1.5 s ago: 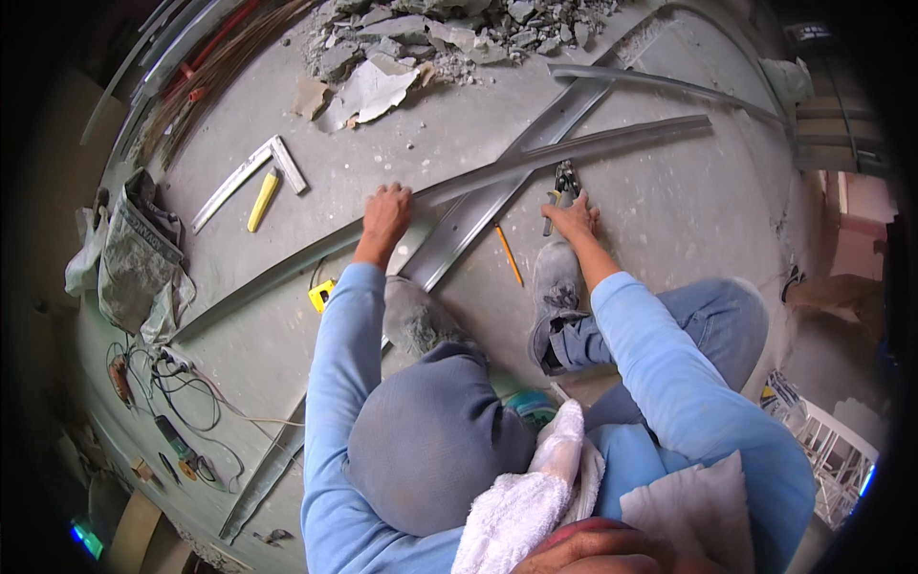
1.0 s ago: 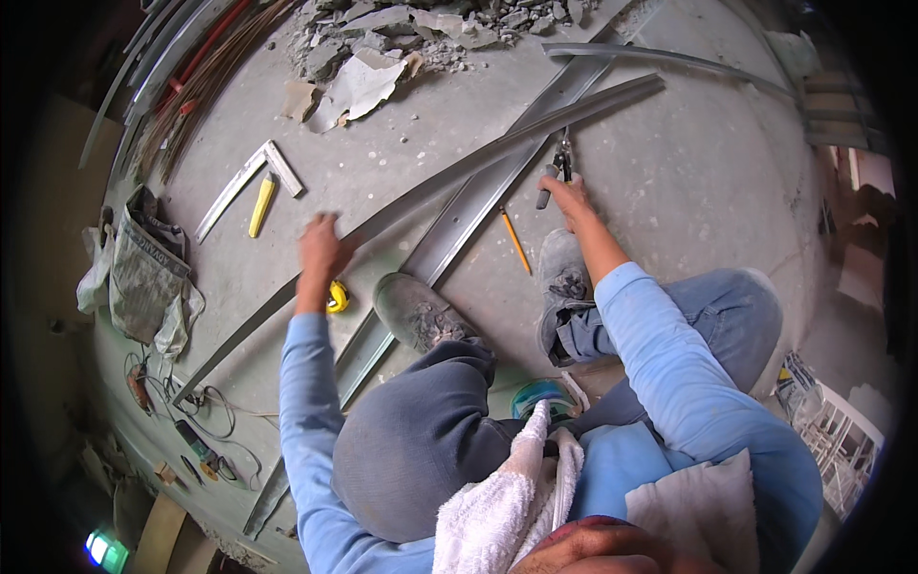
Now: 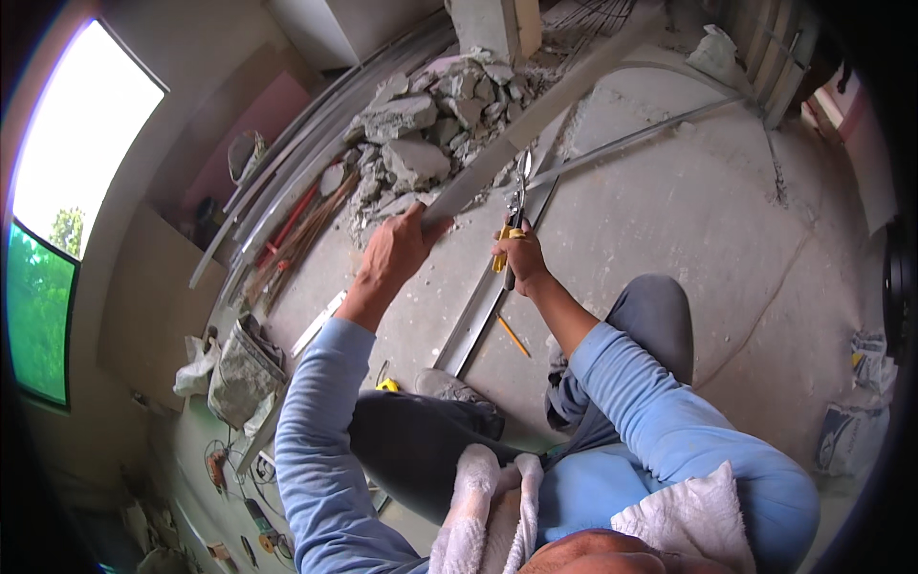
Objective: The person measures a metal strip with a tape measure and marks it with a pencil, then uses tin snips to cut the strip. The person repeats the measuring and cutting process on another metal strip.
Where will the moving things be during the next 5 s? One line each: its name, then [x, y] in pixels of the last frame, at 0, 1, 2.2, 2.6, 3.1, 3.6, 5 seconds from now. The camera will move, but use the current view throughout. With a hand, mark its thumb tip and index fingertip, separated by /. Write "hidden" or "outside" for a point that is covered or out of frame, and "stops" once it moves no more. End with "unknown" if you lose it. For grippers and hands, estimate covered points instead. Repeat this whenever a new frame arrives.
long metal strip: [480, 172] [498, 256] [470, 222] [472, 229] [466, 230] [489, 217] [475, 223]
yellow-handled tin snips: [515, 215] [519, 246] [536, 270] [522, 271] [523, 268] [522, 274] [520, 276]
left hand: [448, 222]/[423, 219] [466, 274]/[450, 273] [446, 231]/[429, 243] [450, 238]/[435, 245] [453, 251]/[435, 248] [494, 231]/[471, 226] [482, 236]/[454, 235]
right hand: [496, 249]/[502, 222] [518, 285]/[513, 270] [541, 308]/[537, 268] [531, 311]/[526, 271] [529, 309]/[524, 271] [527, 316]/[522, 291] [528, 312]/[523, 267]

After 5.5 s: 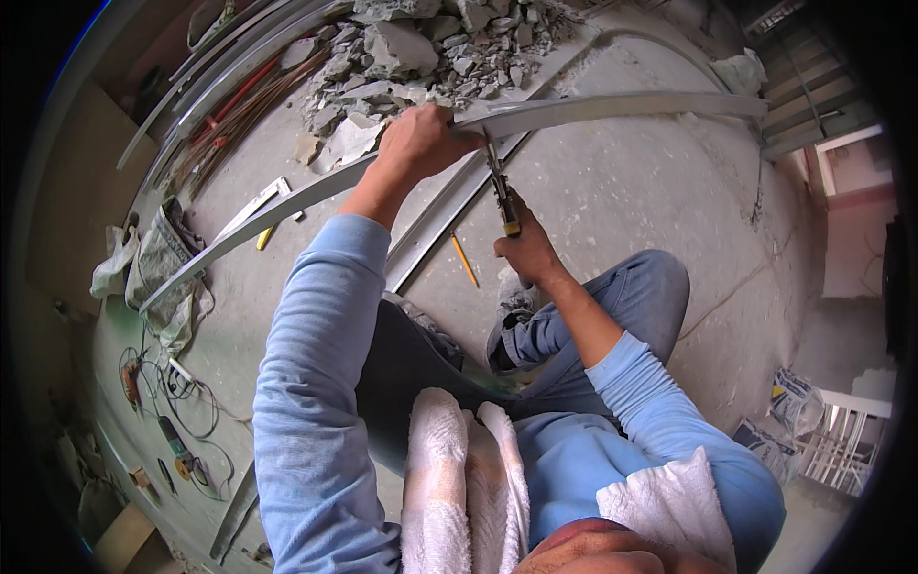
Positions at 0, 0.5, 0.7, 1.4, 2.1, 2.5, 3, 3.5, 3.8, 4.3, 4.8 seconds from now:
long metal strip: [473, 126] [474, 130] [475, 129] [475, 127] [477, 128] [471, 116] [491, 113] [495, 111] [486, 112] stops
left hand: [485, 143]/[443, 135] [488, 145]/[448, 135] [488, 143]/[446, 135] [488, 144]/[443, 133] [481, 147]/[442, 134] [429, 146]/[415, 144] [443, 142]/[430, 138] [450, 138]/[436, 134] [470, 131]/[451, 127] [482, 136]/[458, 125] [487, 135]/[458, 122]
right hand: [500, 240]/[508, 188] [500, 240]/[505, 198] [502, 238]/[506, 203] [501, 234]/[508, 209] [498, 234]/[507, 214] [495, 241]/[502, 200] [508, 246]/[520, 193] [511, 244]/[523, 188] [509, 244]/[519, 186] [503, 234]/[513, 180] [503, 231]/[516, 176]

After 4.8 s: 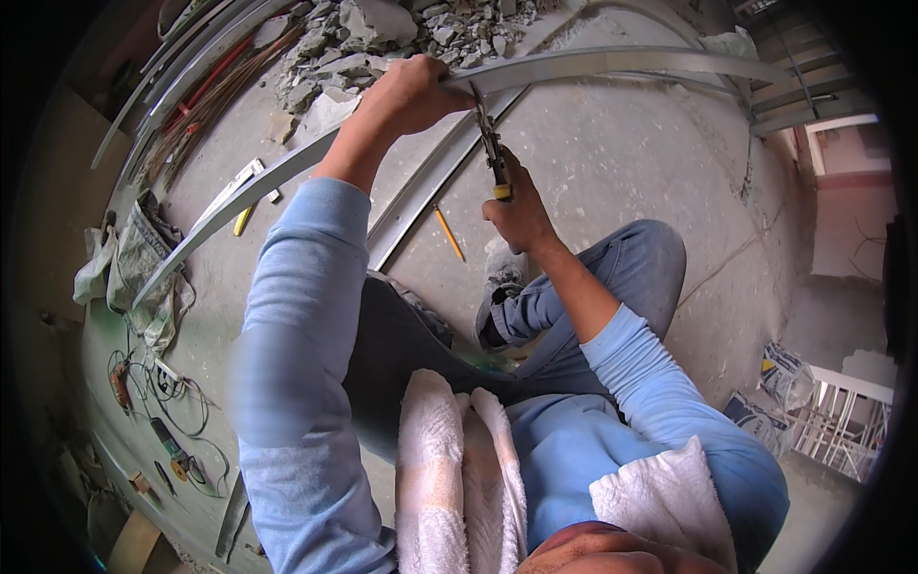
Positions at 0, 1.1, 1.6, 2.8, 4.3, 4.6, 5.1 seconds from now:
long metal strip: [473, 80] [475, 84] [479, 78] [486, 73] [489, 77] stops
left hand: [472, 101]/[439, 89] [474, 104]/[444, 92] [475, 101]/[447, 85] [408, 116]/[397, 108] [469, 105]/[444, 92] stops
right hand: [490, 203]/[502, 144] [490, 206]/[502, 160] [494, 198]/[500, 165] [493, 195]/[501, 164] [493, 200]/[498, 147] [494, 198]/[500, 164] [493, 198]/[500, 170]

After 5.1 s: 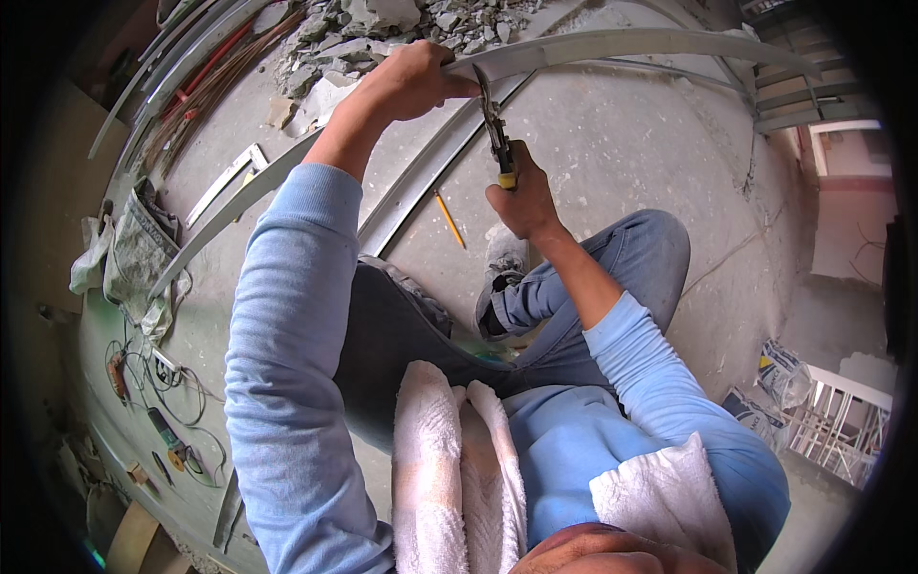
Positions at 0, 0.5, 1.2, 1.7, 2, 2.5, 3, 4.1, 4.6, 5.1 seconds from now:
long metal strip: [498, 62] [501, 58] [507, 46] [510, 52] [510, 54] [511, 58] [513, 60] [509, 31] [513, 36] [517, 45]
left hand: [478, 90]/[451, 80] [428, 97]/[409, 80] [442, 87]/[432, 71] [458, 86]/[444, 66] [461, 83]/[445, 66] [462, 87]/[448, 71] [466, 89]/[451, 74] [425, 80]/[407, 65] [463, 75]/[422, 65] [468, 80]/[426, 73]
right hand: [497, 184]/[504, 156] [494, 185]/[499, 157] [492, 191]/[496, 139] [488, 190]/[494, 138] [488, 188]/[496, 137] [487, 188]/[496, 136] [490, 187]/[499, 160] [492, 196]/[498, 132] stops

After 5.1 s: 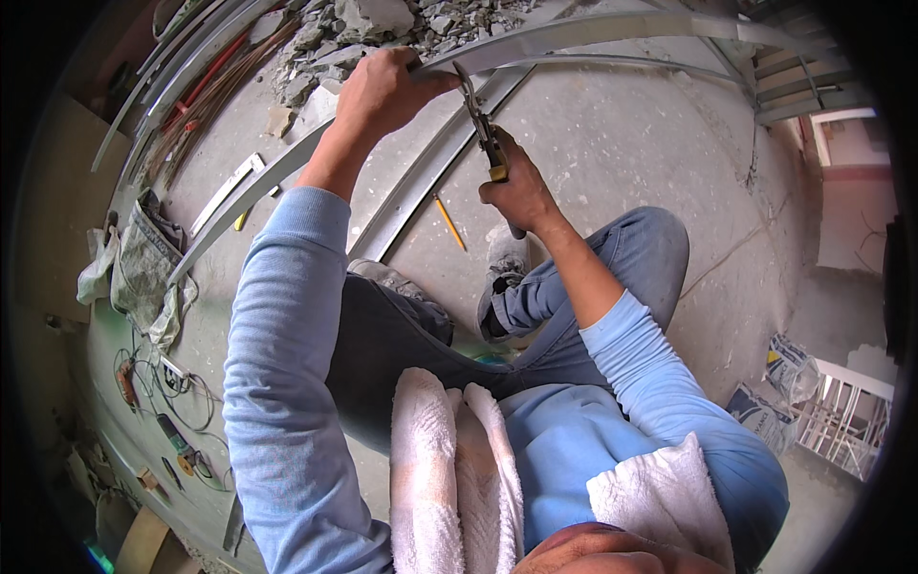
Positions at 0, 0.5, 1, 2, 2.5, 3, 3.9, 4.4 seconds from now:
long metal strip: [505, 47] [503, 47] [506, 45] [507, 45] [505, 48] [509, 47] [511, 56] [485, 50]
yellow-handled tin snips: [486, 135] [489, 133] [488, 132] [490, 132] [491, 134] [494, 135] [499, 137] [455, 171]
left hand: [457, 84]/[416, 79] [460, 82]/[416, 77] [460, 83]/[417, 80] [462, 82]/[416, 79] [465, 80]/[417, 78] [468, 84]/[419, 79] [411, 114]/[380, 108] [411, 101]/[374, 93]
right hand: [486, 184]/[491, 128] [489, 185]/[492, 130] [490, 182]/[493, 127] [491, 180]/[495, 124] [491, 181]/[495, 143] [495, 179]/[500, 154] [491, 189]/[485, 158] [461, 223]/[460, 165]

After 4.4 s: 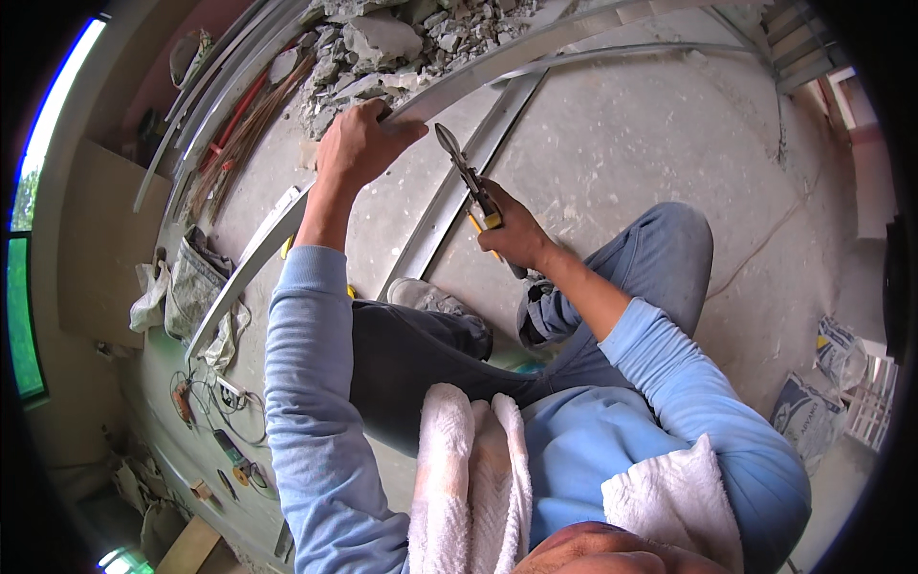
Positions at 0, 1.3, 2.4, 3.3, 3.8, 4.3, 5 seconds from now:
long metal strip: [480, 70] [500, 79] [509, 53] [552, 82] [559, 87] [481, 111] [495, 125]
yellow-handled tin snips: [475, 189] [483, 169] [475, 195] [719, 74] [711, 95] [674, 96] [662, 92]
left hand: [420, 131]/[386, 127] [449, 125]/[401, 127] [417, 124]/[378, 126] [331, 182]/[304, 199] [332, 175]/[303, 192] [308, 196]/[282, 208] [484, 100]/[466, 111]
right hand: [486, 238]/[479, 183] [489, 213]/[489, 167] [488, 253]/[481, 197] [701, 50]/[690, 45] [691, 69]/[686, 63] [648, 71]/[650, 67] [630, 69]/[642, 66]

